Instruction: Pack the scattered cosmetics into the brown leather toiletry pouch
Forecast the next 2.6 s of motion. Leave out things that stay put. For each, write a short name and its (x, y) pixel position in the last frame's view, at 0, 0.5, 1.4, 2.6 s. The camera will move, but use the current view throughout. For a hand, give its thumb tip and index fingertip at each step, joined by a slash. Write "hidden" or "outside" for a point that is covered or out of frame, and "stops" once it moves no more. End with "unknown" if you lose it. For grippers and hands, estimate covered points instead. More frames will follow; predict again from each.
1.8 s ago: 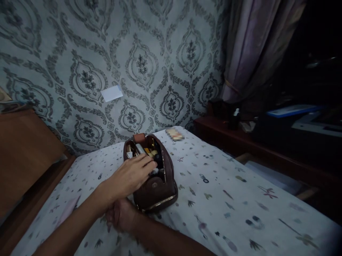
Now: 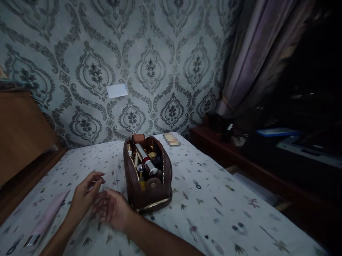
small pink and white cosmetic sachet: hidden (93, 191) (91, 191) (88, 196)
left hand: (102, 179)/(103, 176) (91, 185)/(90, 183) (93, 195)/(89, 185) (81, 184)/(85, 178)
right hand: (106, 186)/(96, 198) (107, 186)/(101, 193) (104, 188)/(104, 187) (95, 197)/(95, 195)

